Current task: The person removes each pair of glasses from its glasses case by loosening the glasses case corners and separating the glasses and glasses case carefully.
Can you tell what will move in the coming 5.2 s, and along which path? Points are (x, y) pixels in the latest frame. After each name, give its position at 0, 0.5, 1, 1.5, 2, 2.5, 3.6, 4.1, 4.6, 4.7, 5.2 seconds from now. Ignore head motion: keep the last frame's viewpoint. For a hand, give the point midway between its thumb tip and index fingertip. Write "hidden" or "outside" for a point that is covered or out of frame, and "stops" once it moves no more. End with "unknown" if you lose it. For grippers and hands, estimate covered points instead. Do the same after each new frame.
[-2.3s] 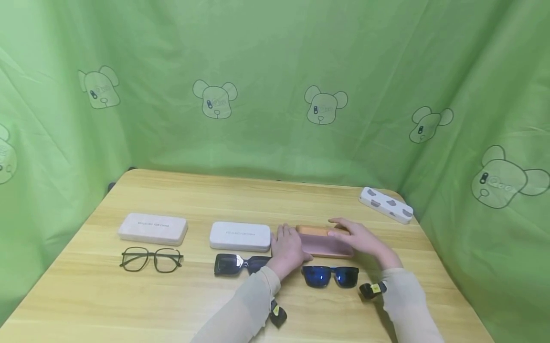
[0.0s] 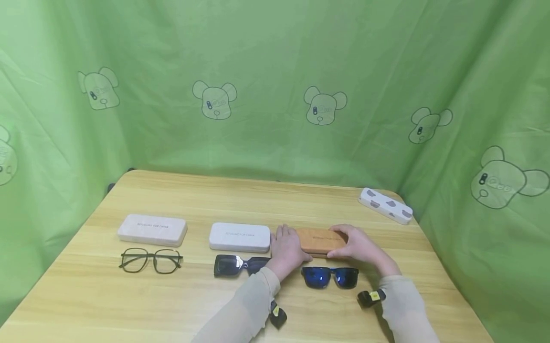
orange glasses case: (323, 242) (321, 243) (323, 243) (323, 243) (340, 245) stops
right hand: (340, 240) (340, 241) (341, 240) (344, 236) (350, 231) (365, 224) (394, 208) (404, 202) (406, 204) (406, 205) (407, 211)

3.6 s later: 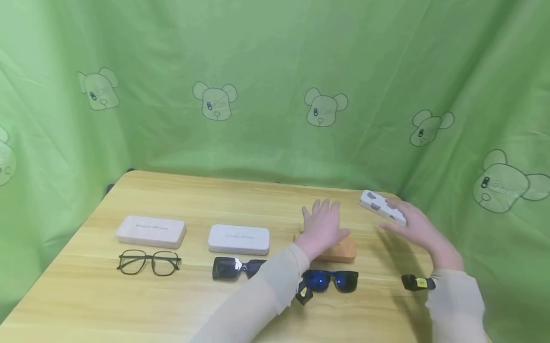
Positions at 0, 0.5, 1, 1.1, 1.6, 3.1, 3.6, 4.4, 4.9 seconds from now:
white patterned glasses case: (384, 207) (384, 207) (384, 207) (383, 203) (383, 205) (392, 210) (393, 215) (403, 222) (407, 232)
left hand: (356, 216) (371, 208) (379, 203) (380, 203) (378, 207) (382, 206) (386, 212) (391, 217) (393, 227)
right hand: (395, 211) (404, 205) (407, 206) (407, 208) (408, 214) (417, 215) (418, 218) (426, 225) (430, 233)

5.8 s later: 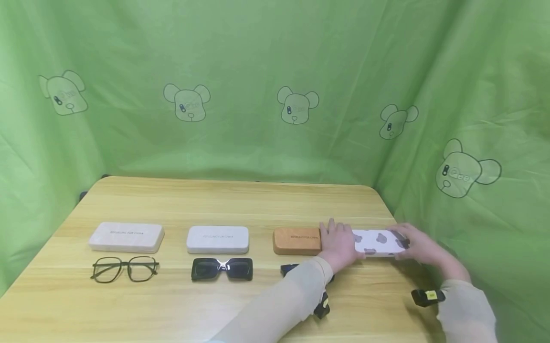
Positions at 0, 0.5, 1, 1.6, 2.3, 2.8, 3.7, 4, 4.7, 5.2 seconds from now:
left hand: (369, 240) (368, 242) (366, 242) (366, 242) (366, 241) (364, 244) (362, 246) (362, 248) (362, 246) (355, 240)

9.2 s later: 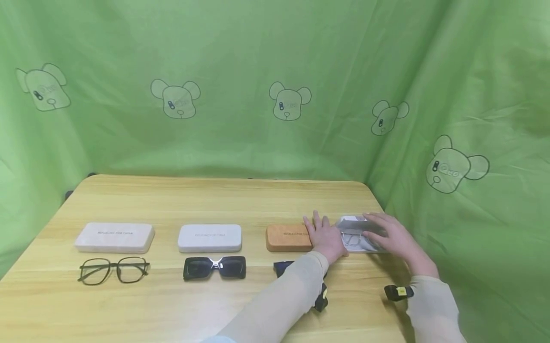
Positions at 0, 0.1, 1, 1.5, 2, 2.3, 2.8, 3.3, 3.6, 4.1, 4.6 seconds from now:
thin gold-framed glasses: (360, 239) (360, 239) (360, 239) (360, 239) (360, 238) (360, 239) (360, 241) (361, 241) (364, 241) (368, 240) (371, 244)
right hand: (376, 224) (376, 224) (379, 232) (376, 235) (375, 234) (376, 235) (378, 236) (381, 237) (384, 236) (387, 236) (390, 239)

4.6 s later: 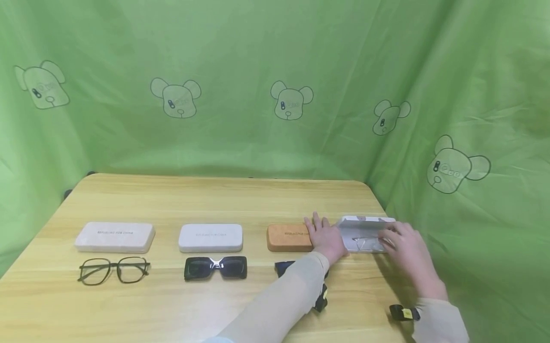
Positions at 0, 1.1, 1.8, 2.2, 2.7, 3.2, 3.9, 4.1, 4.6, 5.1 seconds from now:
thin gold-framed glasses: (371, 244) (368, 261) (366, 268) stops
right hand: (391, 239) (387, 255) (384, 258) (384, 259) (382, 257) (381, 241) (380, 223) (379, 218) stops

